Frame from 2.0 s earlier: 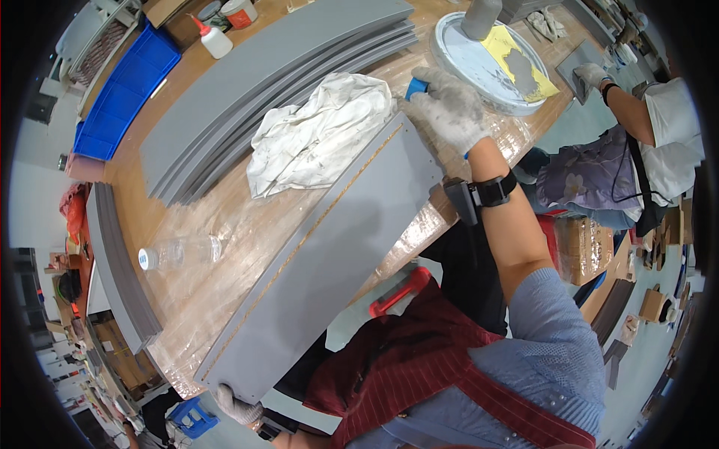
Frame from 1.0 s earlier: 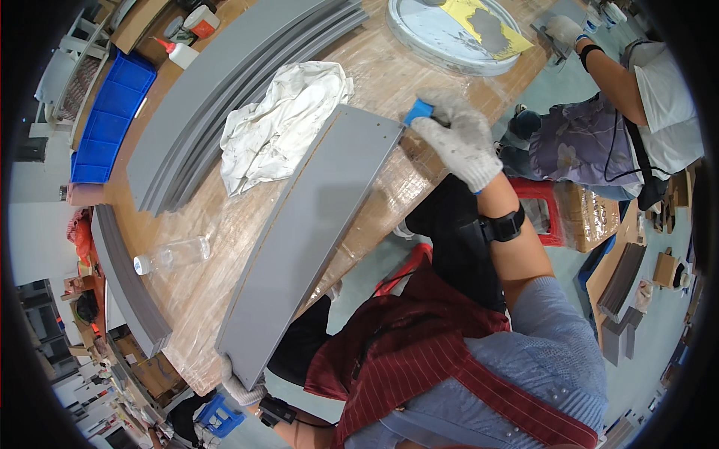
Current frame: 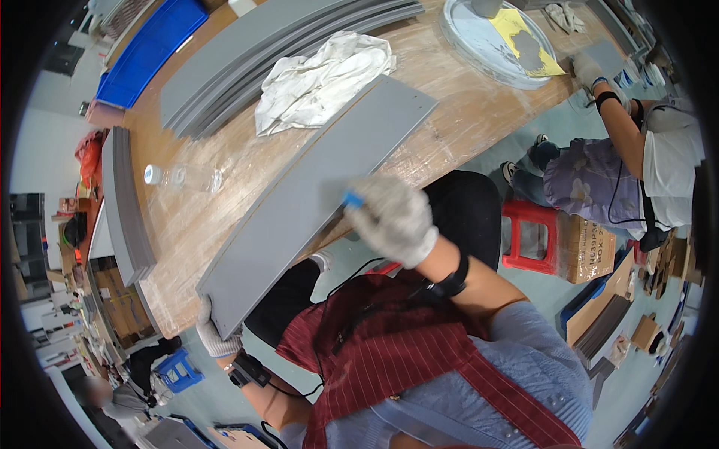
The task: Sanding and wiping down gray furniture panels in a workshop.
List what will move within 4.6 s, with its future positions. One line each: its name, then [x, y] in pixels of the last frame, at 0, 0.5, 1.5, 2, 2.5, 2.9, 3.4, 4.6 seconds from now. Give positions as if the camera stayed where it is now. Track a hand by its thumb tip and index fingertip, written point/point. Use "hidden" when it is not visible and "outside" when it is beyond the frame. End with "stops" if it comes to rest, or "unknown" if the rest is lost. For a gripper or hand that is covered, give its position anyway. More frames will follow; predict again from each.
long gray grooved panel: [306, 193] [300, 211] [298, 217] [293, 198] [319, 178] [324, 182] [303, 219] [311, 220]
small blue sanding block: [353, 200] [338, 218] [254, 384] [232, 387] [442, 142] [516, 67] stops
crumpled white rag: [322, 81] [322, 81] [322, 81] [322, 81] [322, 81] [322, 81] [320, 87] [438, 89]
left hand: [203, 298]/[212, 286] [211, 297]/[218, 281] [218, 308]/[227, 284] [192, 305]/[226, 265] [209, 269]/[222, 251] [218, 272]/[228, 259] [228, 288]/[234, 274] [244, 299]/[245, 284]
right hand: [356, 207]/[354, 183] [348, 219]/[348, 192] [284, 350]/[256, 356] [261, 360]/[230, 357] [442, 151]/[440, 126] [512, 65]/[521, 59] [325, 107]/[325, 71] [430, 80]/[443, 67]

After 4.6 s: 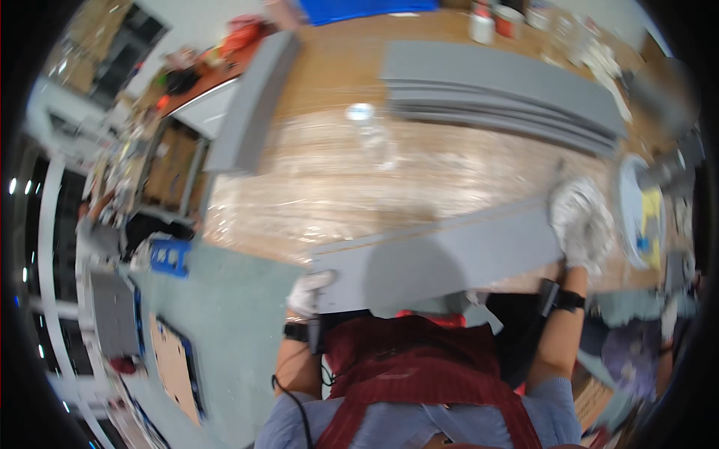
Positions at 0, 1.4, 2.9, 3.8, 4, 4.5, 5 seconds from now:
long gray grooved panel: [444, 256] [238, 110] [246, 91] stops
long gray grooved panel: [511, 76] [511, 76] [511, 76] [521, 83] [527, 87] [532, 96] [523, 153]
crumpled white rag: [581, 219] [571, 224] [556, 228] [551, 232] [552, 232] [519, 214] [454, 169]
clear plastic bottle with white cap: [373, 137] [373, 137] [348, 122] [292, 136] stops
thin metal scraper blade: [558, 169] [558, 169] [558, 169] [558, 169] [558, 169] [558, 169] [554, 216]
left hand: [327, 274]/[333, 260] [215, 168]/[216, 164] [369, 130]/[352, 119] [400, 68]/[377, 69] [397, 86]/[382, 85] [408, 101]/[412, 99] [339, 171]/[351, 175]
right hand: [581, 208]/[593, 203] [575, 225]/[589, 210] [558, 225]/[571, 208] [544, 235]/[561, 214] [542, 233]/[558, 215] [507, 216]/[524, 192] [550, 176]/[558, 177]

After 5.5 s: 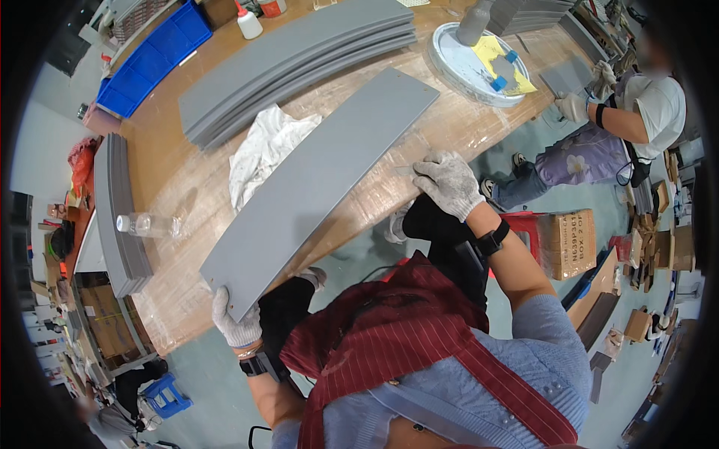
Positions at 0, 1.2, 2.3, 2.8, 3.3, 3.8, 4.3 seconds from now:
long gray grooved panel: [315, 180] [351, 185] [357, 180] [347, 190] [341, 195] [346, 191] [346, 187]
thin metal scraper blade: [404, 168] [384, 188] [444, 112] [419, 110] [333, 202] [305, 214] [279, 215]
left hand: [220, 290]/[227, 279] [256, 263]/[252, 258] [255, 266]/[249, 260] [254, 263]/[255, 261] [249, 261]/[258, 257] [254, 259]/[265, 253] [246, 262]/[271, 252]
right hand: [421, 182]/[418, 170] [397, 198]/[391, 192] [446, 117]/[447, 113] [416, 123]/[414, 119] [342, 222]/[334, 213] [325, 233]/[315, 224] [298, 237]/[286, 229]

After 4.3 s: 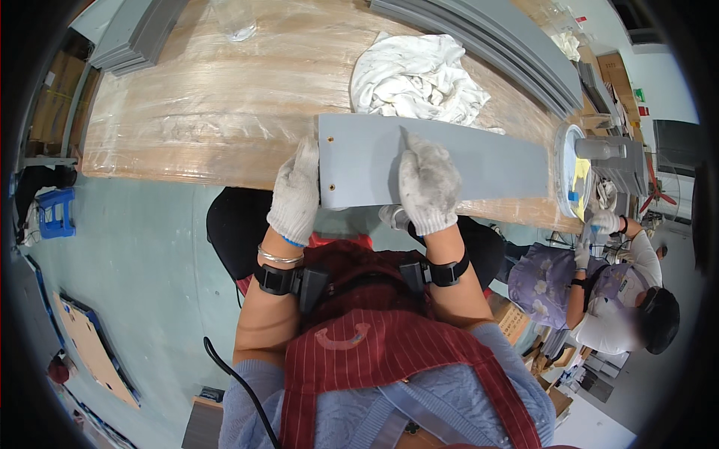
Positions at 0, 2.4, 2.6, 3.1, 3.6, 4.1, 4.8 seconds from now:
long gray grooved panel: [444, 161] [445, 177] [449, 170] [418, 87] [431, 127] [422, 163] [411, 162]
thin metal scraper blade: [403, 134] [498, 157] [501, 163] [509, 180] [517, 199] hidden hidden
left hand: [304, 141]/[329, 151] [290, 210]/[310, 175] [322, 202]/[339, 164] [285, 135]/[274, 106] [308, 130]/[300, 119] [288, 144]/[291, 137] [277, 142]/[274, 137]
right hand: [391, 168]/[386, 149] [493, 170]/[490, 164] [544, 201]/[543, 197] [548, 249]/[548, 241] [509, 217]/[511, 201] [449, 169]/[448, 162] [386, 181]/[386, 172]

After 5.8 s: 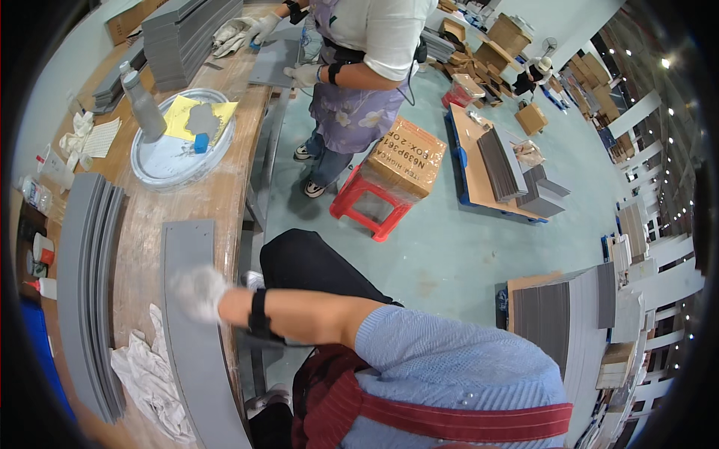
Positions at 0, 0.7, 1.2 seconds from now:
left hand: [218, 438]/[219, 431] [222, 442]/[225, 437] outside
right hand: [190, 306]/[188, 307] [187, 295]/[185, 293] [194, 328]/[191, 326]

